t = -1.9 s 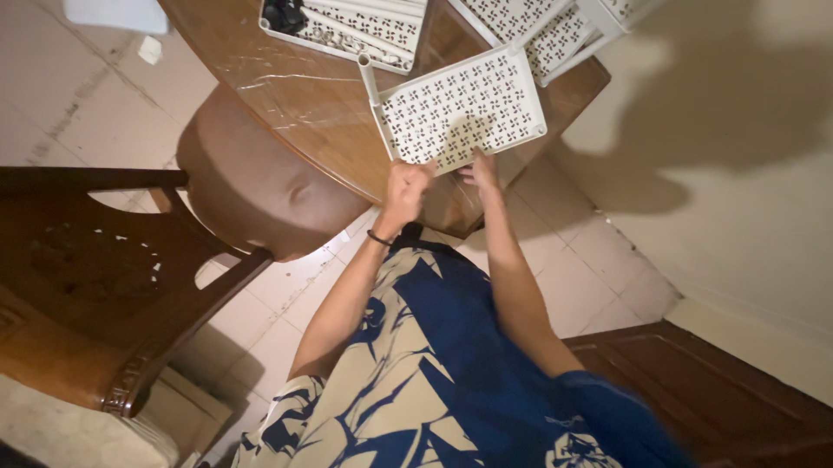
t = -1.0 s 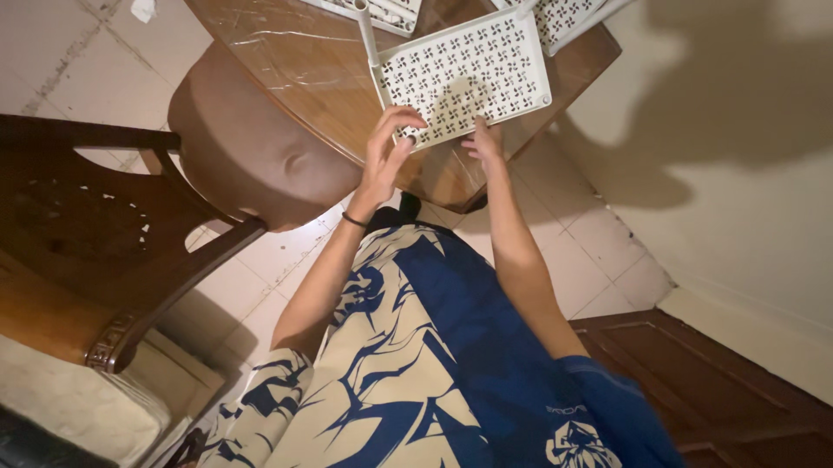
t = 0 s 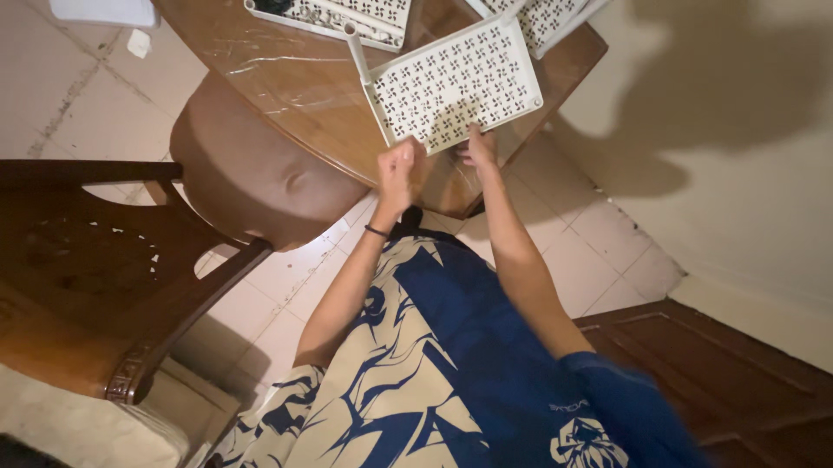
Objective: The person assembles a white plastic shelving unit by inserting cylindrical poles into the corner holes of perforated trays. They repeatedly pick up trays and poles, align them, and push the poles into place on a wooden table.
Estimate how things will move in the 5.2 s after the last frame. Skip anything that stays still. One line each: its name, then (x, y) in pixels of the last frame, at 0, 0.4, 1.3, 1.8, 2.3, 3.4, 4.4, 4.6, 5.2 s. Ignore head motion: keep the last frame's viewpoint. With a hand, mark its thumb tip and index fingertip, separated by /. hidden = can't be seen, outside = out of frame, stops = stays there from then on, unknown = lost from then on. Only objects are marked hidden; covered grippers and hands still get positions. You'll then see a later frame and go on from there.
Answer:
white perforated tray with poles: (453, 86) (452, 83) (457, 84) (454, 82) (450, 82) (424, 99) (375, 97) stops
white plastic pole: hidden hidden hidden (405, 153) (403, 158) (284, 128) stops
left hand: (408, 150)/(406, 168) (407, 137)/(407, 163) (406, 142)/(414, 157) (426, 133)/(416, 163) (427, 147)/(413, 160) (385, 164)/(365, 142) (332, 143)/(300, 121) (332, 146)/(296, 122) (329, 142)/(304, 123)
right hand: (470, 122)/(467, 127) (470, 114)/(464, 121) (473, 118)/(466, 123) (472, 118)/(467, 123) (466, 120)/(464, 127) (496, 117)/(505, 112) (442, 123)/(457, 112) (422, 95)/(432, 89) (394, 26)/(394, 16)

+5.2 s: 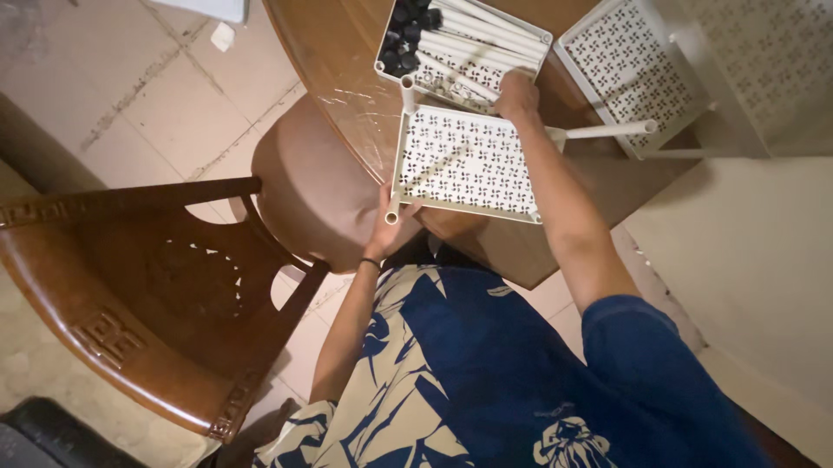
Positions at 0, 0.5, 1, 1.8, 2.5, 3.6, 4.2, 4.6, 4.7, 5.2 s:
white perforated tray with poles: (471, 162) (471, 161) (483, 165) (487, 163) (482, 152) (481, 154) (482, 153) (492, 152) (485, 149) (482, 154)
white plastic pole: (458, 78) (470, 78) (559, 207) (628, 291) (630, 271) (615, 272) (636, 285) (650, 293) (646, 295) (626, 304)
left hand: (419, 204)/(397, 179) (418, 208)/(390, 176) (435, 246)/(432, 243) (488, 243)/(491, 219) (553, 234)/(558, 219) (553, 229)/(560, 219) (550, 228)/(561, 219) (565, 230)/(562, 223) (561, 230)/(559, 220) (558, 232)/(557, 220)
right hand: (499, 100)/(501, 90) (507, 106)/(512, 99) (548, 257)/(545, 251) (641, 299)/(648, 291) (628, 277)/(633, 268) (602, 278)/(617, 270) (624, 294)/(643, 282) (627, 307)/(652, 297) (625, 307)/(652, 299) (613, 307)/(634, 295)

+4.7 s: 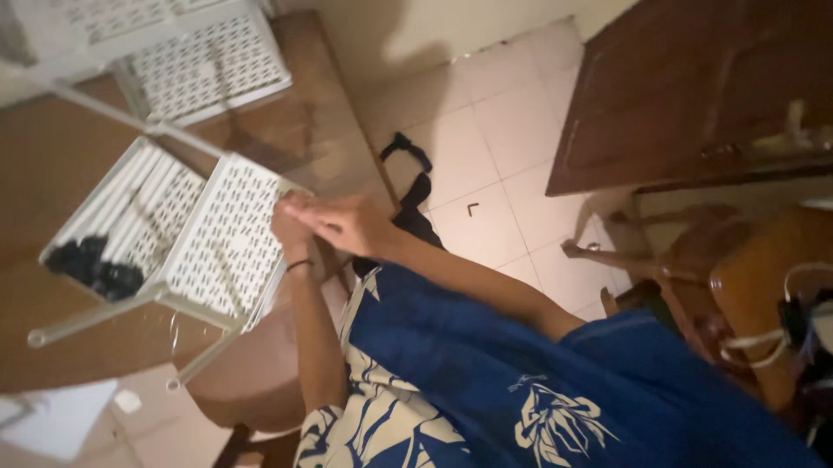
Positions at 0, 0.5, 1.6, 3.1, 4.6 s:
white perforated tray with poles: (228, 239) (231, 243) (241, 225) (239, 231) (238, 236)
white plastic pole: (288, 207) (308, 217) (304, 177) (302, 176) (317, 170)
left hand: (312, 199)/(305, 195) (315, 201)/(304, 197) (317, 181)/(311, 178) (290, 241)/(286, 237) (293, 243)/(285, 247)
right hand: (305, 223)/(288, 206) (308, 229)/(292, 214) (307, 204)/(305, 205) (311, 194)/(311, 190) (316, 195)/(315, 197)

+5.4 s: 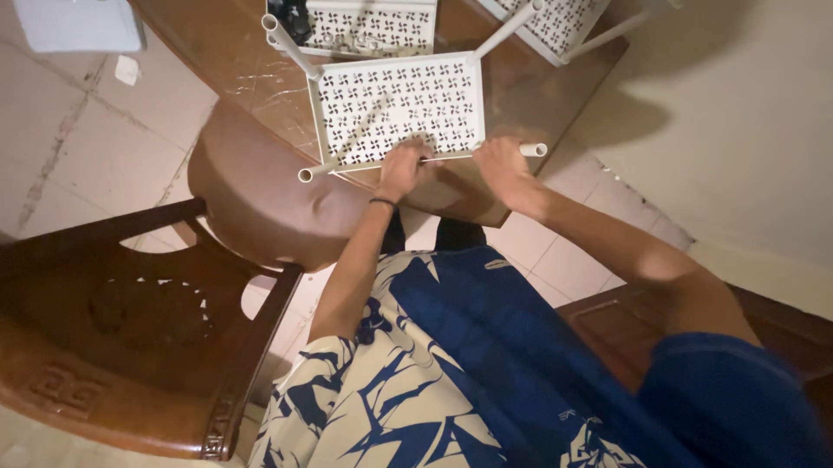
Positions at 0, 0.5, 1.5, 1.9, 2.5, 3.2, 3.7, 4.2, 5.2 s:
white perforated tray with poles: (400, 110) (402, 112) (404, 112) (396, 111) (397, 111) (386, 125) (389, 123) (396, 119) (396, 115)
white plastic pole: (518, 151) (519, 149) (520, 142) (516, 148) (514, 142) (503, 142) (501, 145) (512, 148) (508, 136)
left hand: (441, 164)/(430, 161) (442, 168)/(431, 163) (437, 165)/(437, 159) (439, 163)/(431, 156) (440, 164)/(435, 145) (299, 197)/(264, 172) (321, 134)/(318, 168) (328, 143)/(327, 164) (340, 187)/(307, 162)
right hand: (493, 164)/(490, 158) (491, 157)/(489, 158) (501, 161)/(499, 153) (495, 165)/(491, 155) (469, 143)/(466, 141) (503, 175)/(540, 149) (491, 120)/(503, 144) (529, 111)/(517, 145) (509, 189)/(528, 154)

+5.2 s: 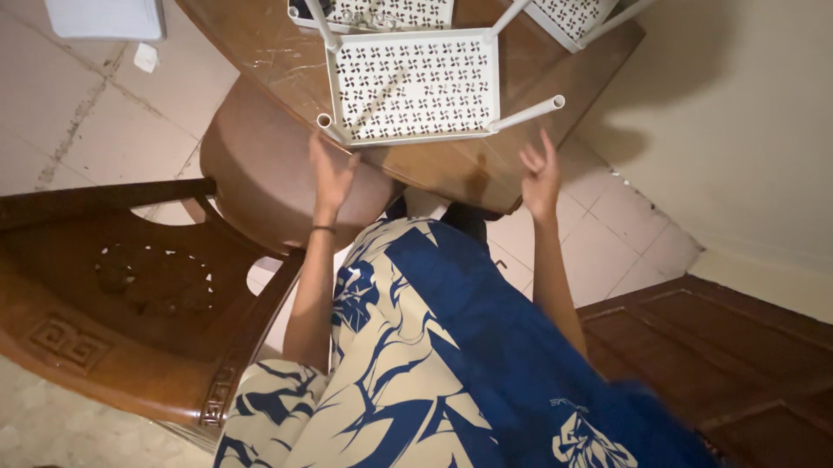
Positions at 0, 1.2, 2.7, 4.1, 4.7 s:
white perforated tray with poles: (414, 86) (410, 82) (514, 144) (466, 110) (452, 102)
white plastic pole: (527, 114) (527, 114) (527, 114) (527, 114) (541, 149)
white perforated tray: hidden hidden (406, 92) (315, 79) (291, 75)
left hand: (356, 156)/(325, 129) (349, 133)/(334, 122) (345, 120)/(343, 121) (399, 154)/(387, 130) (380, 108)/(378, 139)
right hand: (523, 166)/(543, 131) (476, 113)/(478, 111) (581, 180)/(586, 169) (519, 144)/(529, 142) (566, 120)/(555, 148)

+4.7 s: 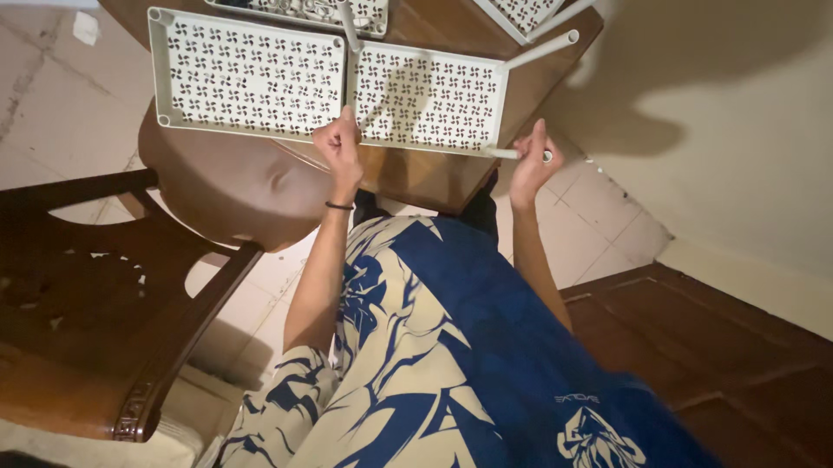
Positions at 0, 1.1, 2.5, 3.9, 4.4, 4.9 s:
white perforated tray with poles: (427, 99) (459, 79) stops
white plastic pole: (515, 153) (547, 117) stops
white perforated tray: (250, 75) (263, 84) (283, 114) (533, 285) (475, 258) (458, 189)
left hand: (349, 111)/(348, 143) (335, 124)/(336, 105) (318, 205)/(327, 182) (441, 281)/(455, 245) (392, 262)/(395, 227) (371, 210)/(373, 174)
right hand: (541, 124)/(530, 153) (521, 155)/(552, 134) (448, 211)/(413, 208) (694, 389)/(691, 382) (737, 385)/(732, 380) (795, 347)/(788, 343)

